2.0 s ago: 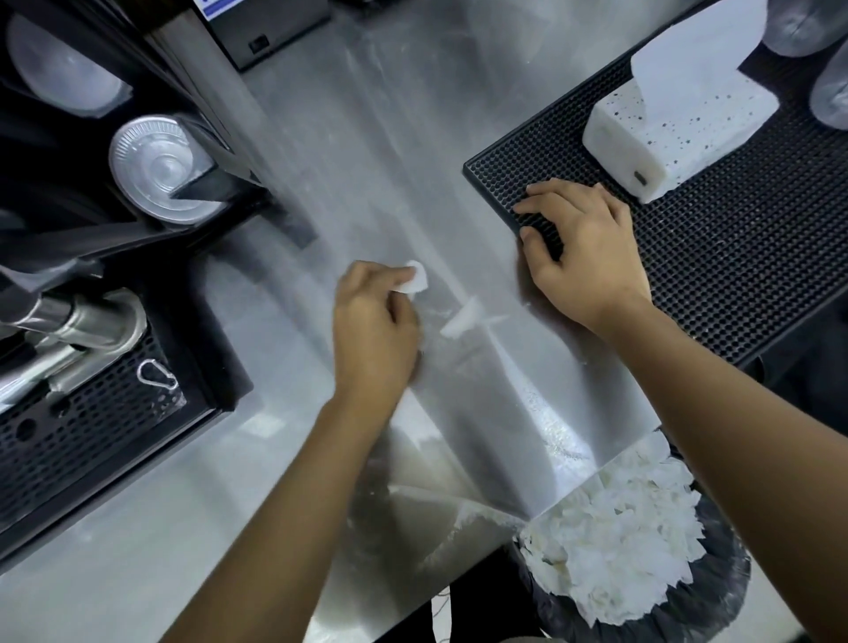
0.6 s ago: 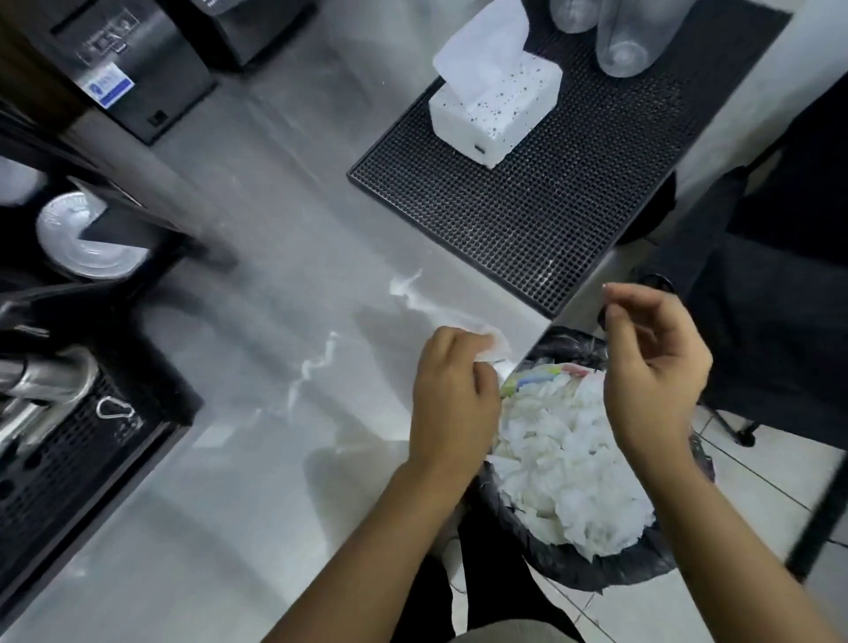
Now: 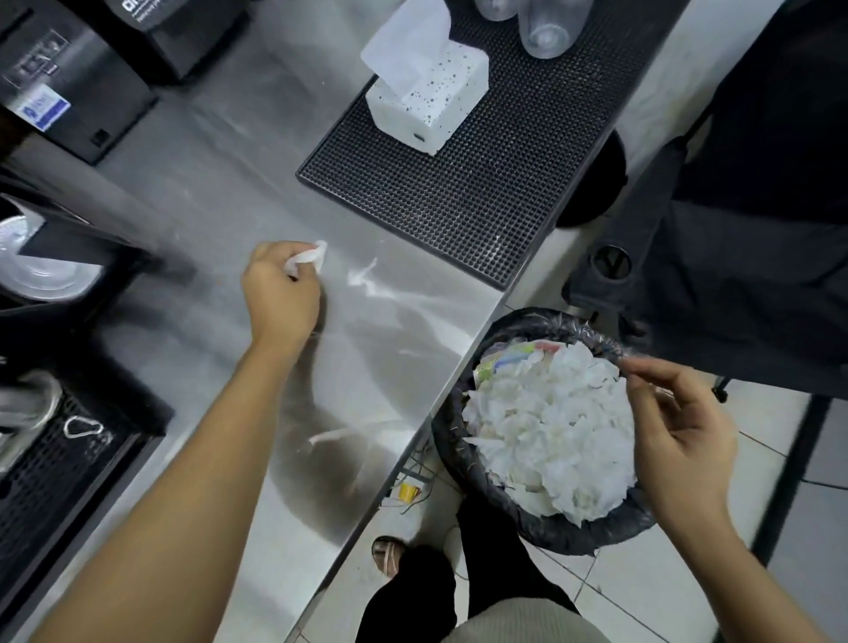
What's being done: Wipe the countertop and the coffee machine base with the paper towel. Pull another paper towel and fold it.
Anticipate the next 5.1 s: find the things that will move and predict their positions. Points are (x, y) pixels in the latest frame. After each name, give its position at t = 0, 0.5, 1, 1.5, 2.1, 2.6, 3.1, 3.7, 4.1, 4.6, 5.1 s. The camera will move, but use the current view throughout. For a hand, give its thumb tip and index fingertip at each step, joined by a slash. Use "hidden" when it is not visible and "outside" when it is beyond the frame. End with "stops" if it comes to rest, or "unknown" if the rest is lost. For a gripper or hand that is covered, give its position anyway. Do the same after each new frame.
white paper towel: (310, 257) (366, 264) (514, 337) (340, 255) (342, 235) (436, 256) (497, 294) (448, 309) (298, 353) (171, 415) (131, 437)
left hand: (303, 264)/(313, 255) (348, 278)/(364, 255) (487, 337)/(510, 323) (332, 260)/(341, 246) (330, 241)/(343, 229) (423, 261)/(436, 239) (475, 295)/(499, 278) (445, 311)/(450, 297) (298, 363)/(305, 346) (179, 433)/(187, 411) (114, 457)/(81, 417)
right hand: (632, 380)/(624, 365) (615, 379)/(603, 367) (593, 346)/(581, 333) (478, 249)/(479, 212) (472, 242)/(472, 216) (486, 225)/(479, 209) (488, 219)/(483, 200) (473, 230)/(473, 211) (351, 383)/(316, 354) (213, 412)/(204, 407) (180, 423)/(185, 418)

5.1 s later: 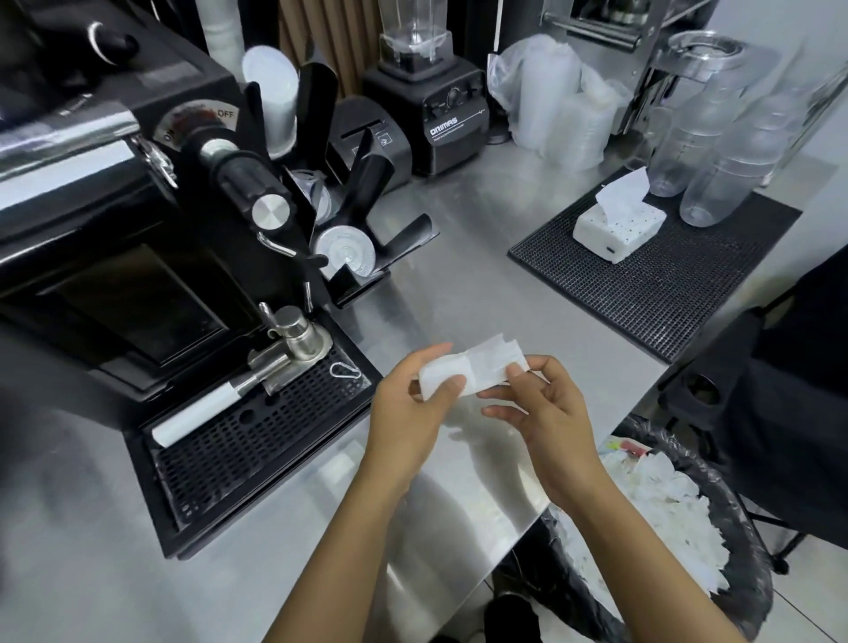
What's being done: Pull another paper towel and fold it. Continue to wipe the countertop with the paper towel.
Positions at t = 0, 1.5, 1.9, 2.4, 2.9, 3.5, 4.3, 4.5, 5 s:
white paper towel: (473, 367) (509, 363) (514, 341) (519, 314) (527, 360) (535, 362) (526, 338) (528, 371) (406, 436)
left hand: (459, 377)/(454, 344) (514, 346)/(514, 340) (470, 350)/(465, 347) (553, 347)/(561, 333) (528, 363)/(520, 365) (501, 372)/(503, 356) (518, 356)/(535, 326) (530, 386)/(540, 349) (400, 454)/(402, 425)
right hand: (513, 366)/(504, 367) (549, 349)/(539, 323) (570, 342)/(569, 305) (550, 328)/(528, 335) (554, 354)/(531, 336) (541, 363)/(537, 320) (539, 324)/(517, 332) (537, 359)/(536, 351) (583, 361)/(579, 362)

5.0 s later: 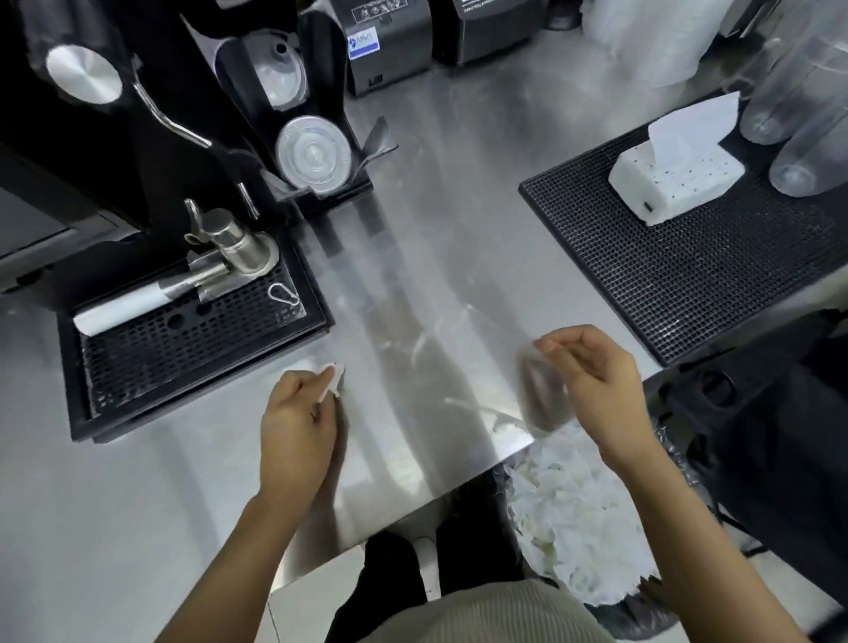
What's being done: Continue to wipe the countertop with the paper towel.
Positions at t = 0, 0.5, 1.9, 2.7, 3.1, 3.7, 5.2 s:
white paper towel: (333, 379) (562, 417) (494, 363) (525, 353) (428, 297) (619, 393) (640, 394)
left hand: (321, 397)/(331, 367) (541, 428)/(561, 409) (487, 379)/(495, 356) (515, 371)/(526, 348) (424, 305)/(431, 294) (598, 395)/(625, 382) (613, 395)/(641, 386)
right hand: (545, 345)/(540, 345) (597, 348)/(587, 364) (630, 295)/(624, 281) (628, 289)/(621, 286) (642, 297)/(636, 293) (653, 304)/(640, 290) (656, 303)/(641, 291)

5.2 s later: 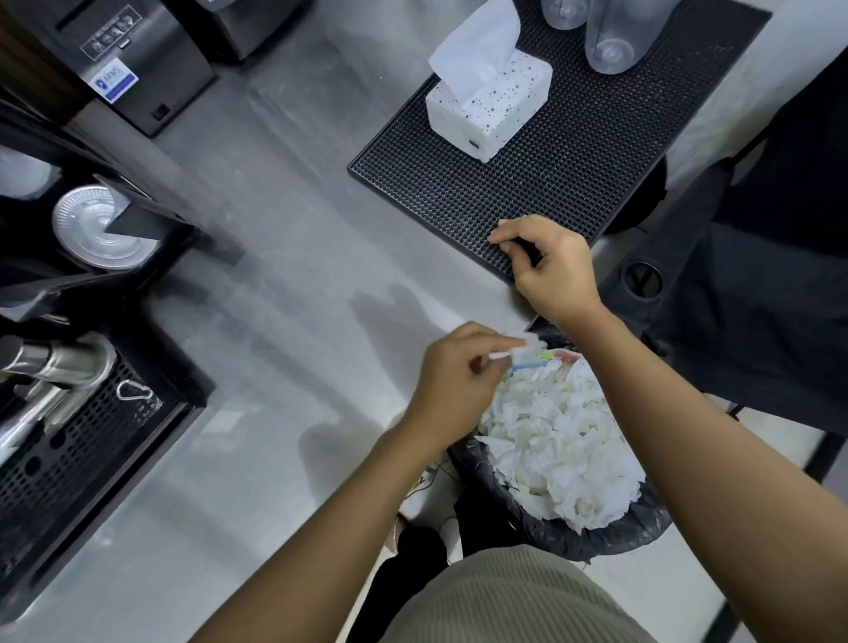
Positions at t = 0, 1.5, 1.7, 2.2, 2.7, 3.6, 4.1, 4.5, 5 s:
white paper towel: (522, 345) outside outside (112, 535) (192, 440) (247, 400) (244, 429) (171, 510) (184, 466)
left hand: (499, 355)/(520, 337) outside outside (111, 550)/(115, 521) (189, 474)/(198, 441) (234, 423)/(245, 396) (246, 451)/(251, 430) (168, 538)/(169, 514) (185, 474)/(187, 480)
right hand: (513, 243)/(494, 235) (271, 500)/(262, 506) (252, 519)/(233, 507) (251, 515)/(242, 494) (257, 509)/(256, 494) (261, 492)/(248, 488) (333, 422)/(282, 424) (289, 393)/(322, 420) (266, 393)/(291, 397)

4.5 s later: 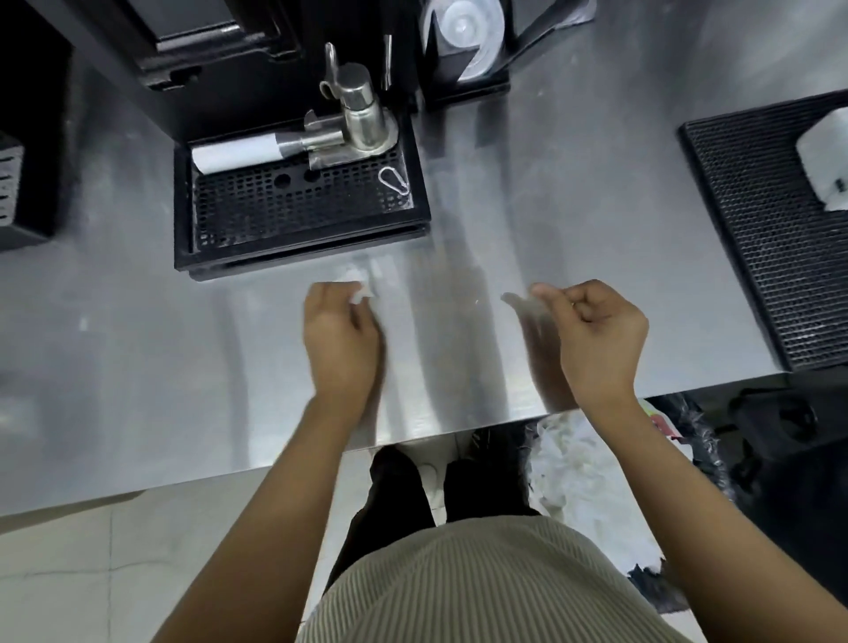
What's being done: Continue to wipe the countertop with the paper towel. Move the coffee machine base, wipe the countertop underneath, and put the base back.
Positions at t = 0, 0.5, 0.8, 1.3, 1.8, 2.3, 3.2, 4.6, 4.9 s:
white paper towel: (360, 292) (420, 267) (468, 290) (473, 286) (333, 345) (245, 409) (357, 406) (198, 229) (198, 226)
left hand: (347, 310)/(356, 293) (415, 274)/(415, 279) (456, 298)/(465, 285) (489, 302)/(476, 245) (318, 370)/(321, 344) (232, 434)/(232, 401) (354, 440)/(351, 408) (187, 235)/(199, 230) (190, 235)/(194, 234)
right hand: (548, 275)/(551, 315) (531, 260)/(542, 279) (468, 272)/(473, 256) (484, 306)/(483, 284) (467, 295)/(475, 306) (490, 276)/(492, 334) (437, 310)/(428, 307) (405, 183)/(424, 166) (414, 190)/(413, 177)

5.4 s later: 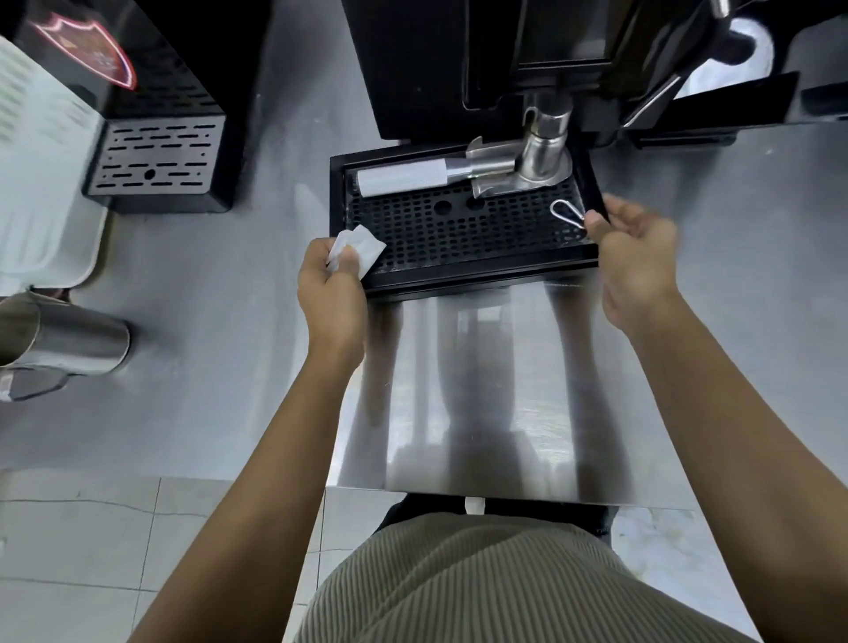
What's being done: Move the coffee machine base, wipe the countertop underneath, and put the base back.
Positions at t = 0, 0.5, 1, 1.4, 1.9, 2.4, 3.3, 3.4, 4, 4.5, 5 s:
white paper towel: (356, 249) (247, 350) (187, 443) (165, 442) (377, 151) (398, 223) (405, 279) (364, 268) (409, 288) (578, 323) (402, 291)
black drip tray with portafilter: (466, 217) (338, 273) (249, 332) (236, 332) (213, 327) stops
left hand: (348, 260)/(353, 261) (240, 361)/(245, 360) (194, 459)/(194, 464) (158, 452)/(153, 436) (353, 158)/(373, 157) (371, 213)/(381, 212) (385, 284)/(389, 270) (358, 279)/(365, 272) (403, 309)/(401, 293) (559, 341)/(575, 315) (398, 309)/(401, 297)
right hand: (590, 217)/(589, 200) (452, 230)/(437, 214) (332, 245)/(316, 232) (305, 237)/(297, 211) (475, 295)/(462, 286) (462, 314)/(448, 305) (536, 336)/(531, 326) (553, 335)/(548, 324) (602, 337)/(602, 332) (619, 353)/(613, 344) (589, 352)/(585, 341)

